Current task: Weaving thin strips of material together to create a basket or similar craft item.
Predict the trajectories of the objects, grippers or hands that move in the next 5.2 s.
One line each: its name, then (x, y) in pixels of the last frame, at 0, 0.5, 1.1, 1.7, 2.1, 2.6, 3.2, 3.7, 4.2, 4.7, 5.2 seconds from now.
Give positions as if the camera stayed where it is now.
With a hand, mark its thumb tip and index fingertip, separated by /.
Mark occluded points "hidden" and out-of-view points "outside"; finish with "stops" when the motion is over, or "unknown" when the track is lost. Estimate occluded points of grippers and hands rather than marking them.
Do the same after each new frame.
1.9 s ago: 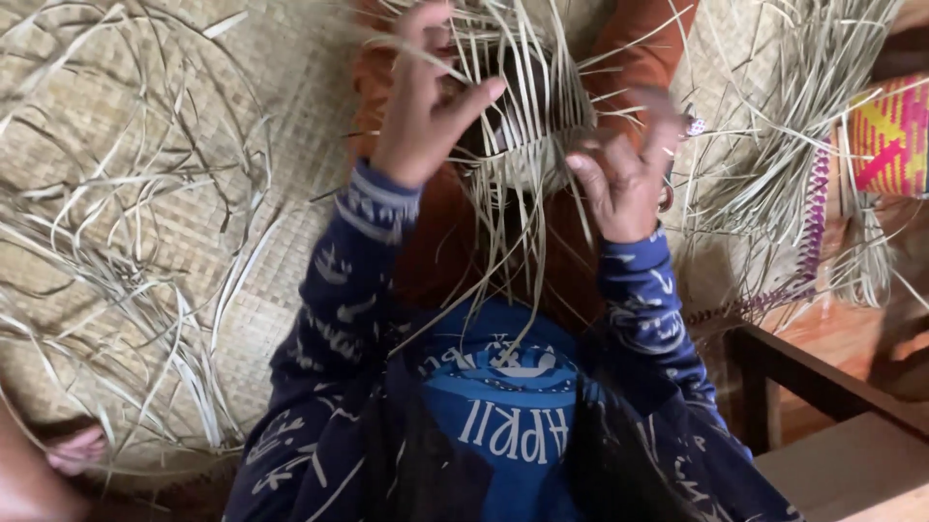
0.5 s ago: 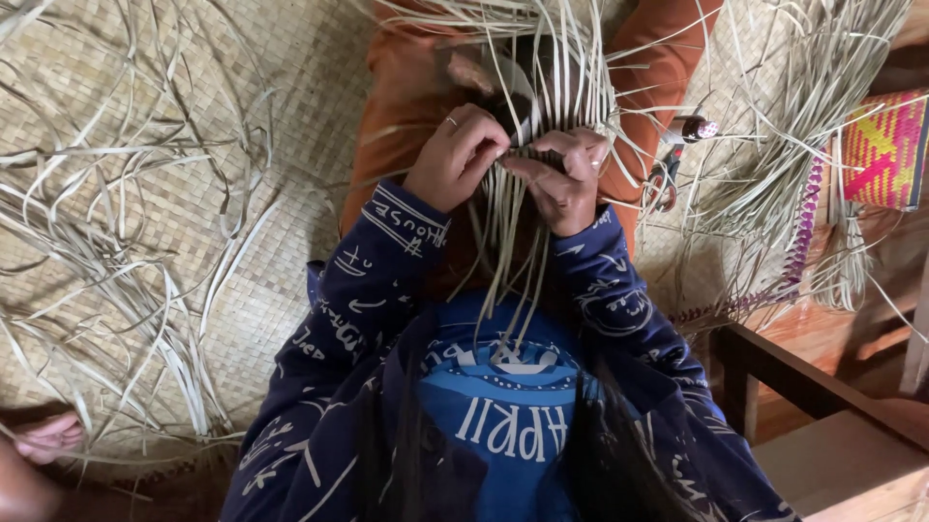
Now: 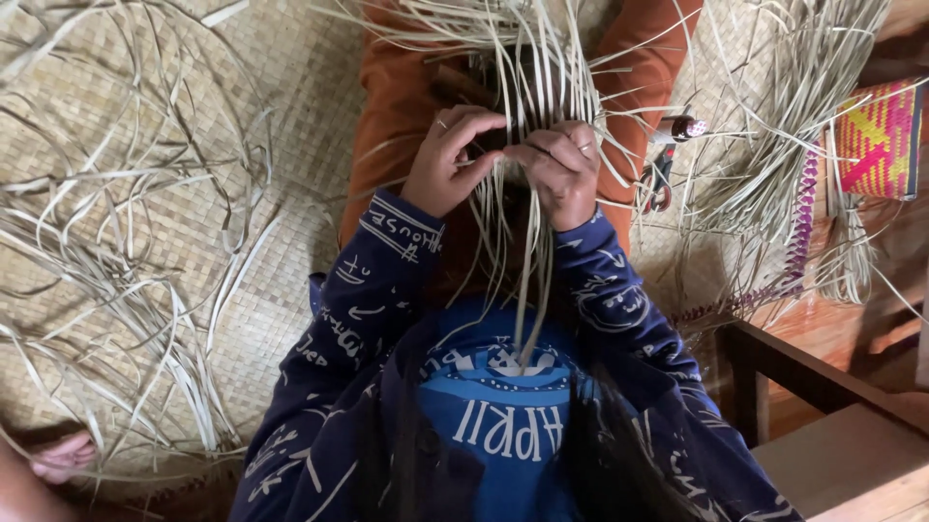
partly woven straw basket: (537, 119) (542, 124) (542, 115) (547, 141) (563, 137) (570, 131) (591, 137) (606, 142) (609, 142) (612, 147) (610, 130)
left hand: (503, 150)/(503, 122) (501, 148)/(505, 152) (522, 150)/(495, 125) (490, 146)/(452, 171) (578, 161)/(614, 136) (599, 178)/(620, 163) (620, 155)/(632, 144) (620, 153)/(652, 117) (606, 178)/(590, 183) (347, 218)/(294, 182) (618, 143)/(611, 131)
right hand: (510, 156)/(501, 153) (508, 168)/(508, 167) (530, 126)/(531, 126) (541, 214)/(567, 176) (595, 283)/(602, 229) (618, 151)/(629, 138) (635, 137)/(631, 129) (619, 159)/(625, 153) (639, 157)/(636, 141) (665, 163)/(684, 150) (594, 213)/(613, 169)

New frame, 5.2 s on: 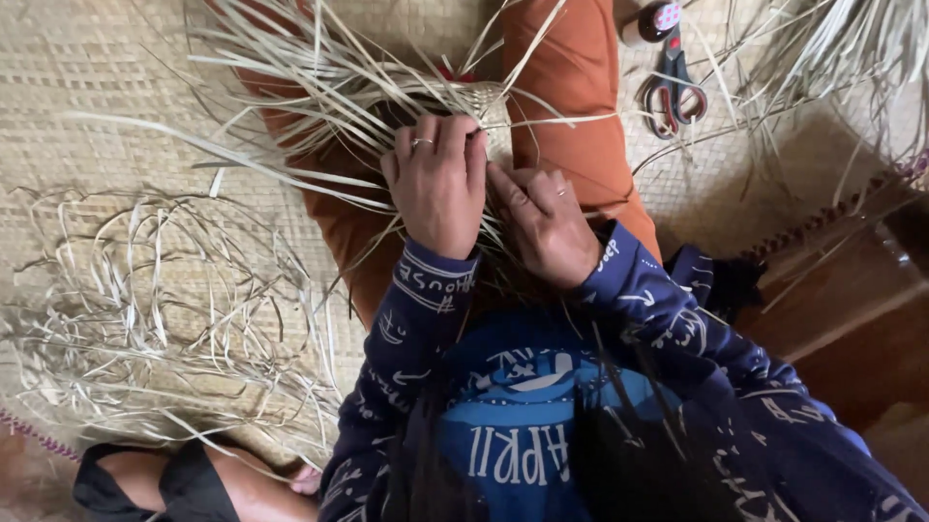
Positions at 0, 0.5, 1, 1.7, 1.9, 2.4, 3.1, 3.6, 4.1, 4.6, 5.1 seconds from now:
partly woven straw basket: (456, 138) (463, 125) (479, 116) (485, 128) (489, 125) (494, 125) (508, 118) (516, 117) (527, 119) (531, 114) (540, 102)
left hand: (484, 136)/(470, 132) (490, 138)/(475, 135) (500, 134)/(492, 139) (467, 173)/(501, 138) (474, 179)/(503, 137) (511, 194)/(532, 154) (494, 184)/(518, 135) (494, 154)/(528, 120) (503, 154)/(532, 128) (543, 121)/(527, 126) (547, 117)/(534, 121)
right hand: (502, 207)/(489, 164) (513, 186)/(491, 148) (527, 194)/(504, 141) (520, 148)/(528, 112) (515, 151)/(525, 109) (533, 179)/(530, 101) (528, 150)/(542, 93) (501, 223)/(513, 175) (509, 223)/(524, 148) (531, 196)/(520, 168) (542, 203)/(551, 148)

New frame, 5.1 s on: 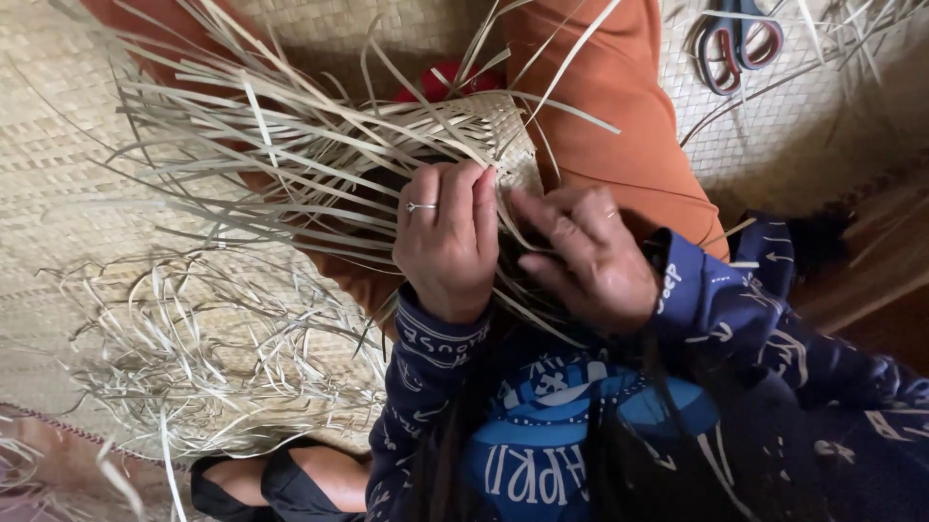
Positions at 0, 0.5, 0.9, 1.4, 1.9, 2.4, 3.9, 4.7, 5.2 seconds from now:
partly woven straw basket: (479, 154) (479, 150) (474, 156) (488, 153) (491, 160) (483, 152) (479, 139) (484, 137) (502, 140)
left hand: (494, 167)/(482, 170) (501, 164)/(485, 165) (507, 169)/(484, 174) (499, 167)/(485, 159) (505, 168)/(494, 155) (495, 180)/(494, 150) (500, 191)/(496, 163) (504, 165)/(496, 148) (505, 158)/(495, 145)
right hand: (513, 263)/(512, 196) (517, 230)/(498, 184) (521, 234)/(500, 206) (539, 162)/(528, 116) (465, 120)/(457, 120) (505, 77)/(508, 48) (533, 229)/(513, 173) (537, 237)/(510, 179) (562, 155)/(550, 146)

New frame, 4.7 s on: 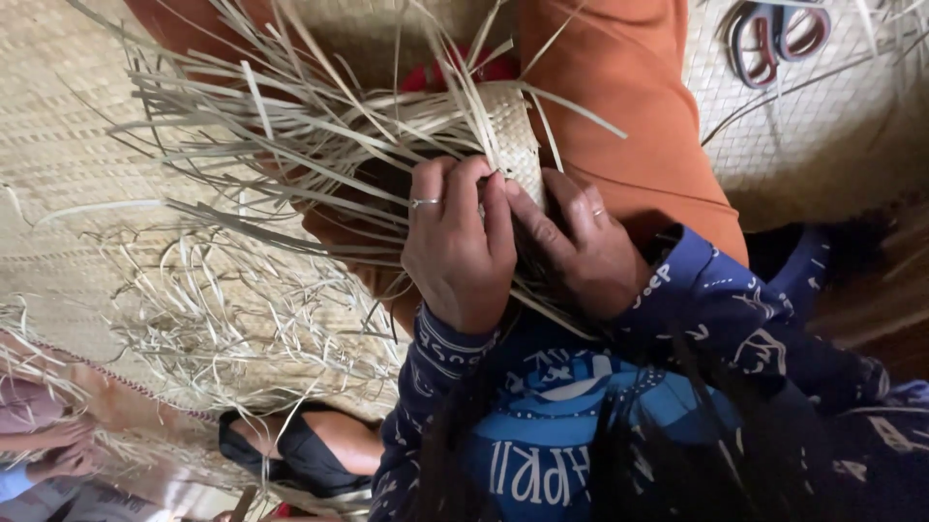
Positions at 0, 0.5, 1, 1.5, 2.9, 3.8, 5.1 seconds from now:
partly woven straw basket: (479, 148) (494, 154) (491, 158) (501, 156) (512, 155) (519, 160) (522, 157)
left hand: (495, 180)/(485, 164) (497, 172)/(485, 160) (510, 161)/(489, 162) (499, 164)/(494, 143) (508, 174)/(505, 163) (517, 190)/(512, 180) (526, 184)/(522, 163)
right hand: (541, 246)/(510, 188) (559, 167)/(545, 159) (541, 159)/(533, 151) (535, 154)/(514, 152) (518, 149)/(520, 145) (538, 164)/(516, 163) (545, 159)/(538, 157)

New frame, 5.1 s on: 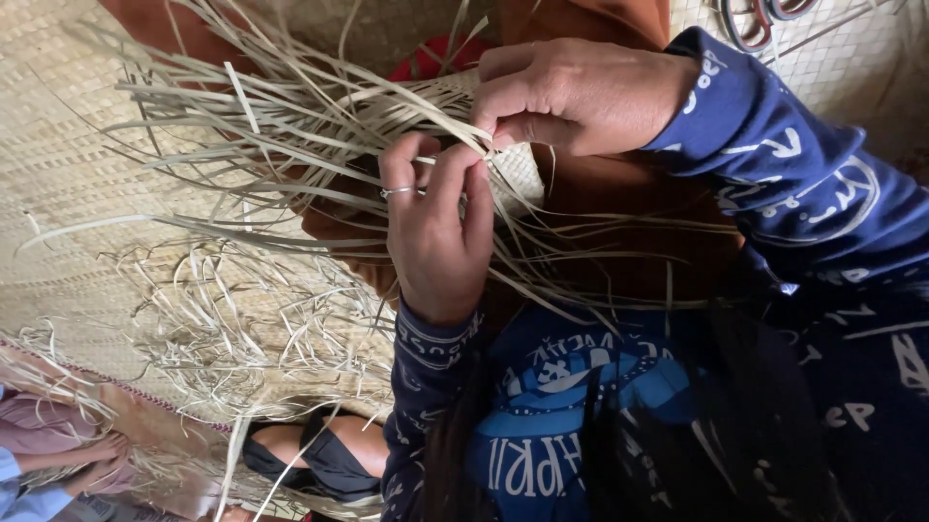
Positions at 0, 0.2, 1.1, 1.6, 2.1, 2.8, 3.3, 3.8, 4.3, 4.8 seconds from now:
left hand: (483, 168)/(477, 147) (482, 156)/(474, 141) (489, 157)/(472, 147) (481, 149)/(467, 143) (468, 153)/(443, 121) (443, 153)/(398, 92) (462, 181)/(416, 168) (491, 154)/(468, 147) (479, 165)/(480, 146) (488, 161)/(482, 146)
right hand: (506, 143)/(496, 141) (509, 144)/(495, 139) (505, 140)/(492, 133) (508, 152)/(488, 139) (501, 146)/(489, 133) (502, 149)/(454, 140) (486, 134)/(459, 123) (518, 146)/(495, 136) (506, 163)/(491, 134) (514, 148)/(512, 133)

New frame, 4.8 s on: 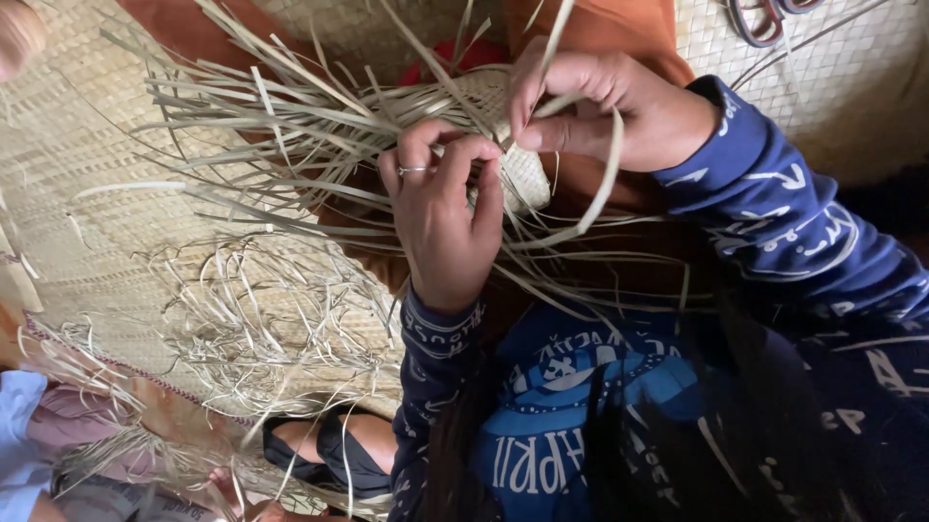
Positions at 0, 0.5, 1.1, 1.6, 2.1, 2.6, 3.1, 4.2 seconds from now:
left hand: (497, 162)/(492, 147) (489, 168)/(481, 139) (498, 164)/(494, 155) (494, 156)/(494, 150) (488, 148)/(477, 153) (477, 149)/(467, 151) (459, 139)/(441, 140) (507, 161)/(488, 167)
right hand: (523, 149)/(521, 135) (474, 170)/(460, 167) (504, 134)/(504, 125) (519, 125)/(506, 125) (540, 119)/(513, 120) (514, 142)/(500, 132) (523, 145)/(499, 143) (522, 132)/(506, 122)

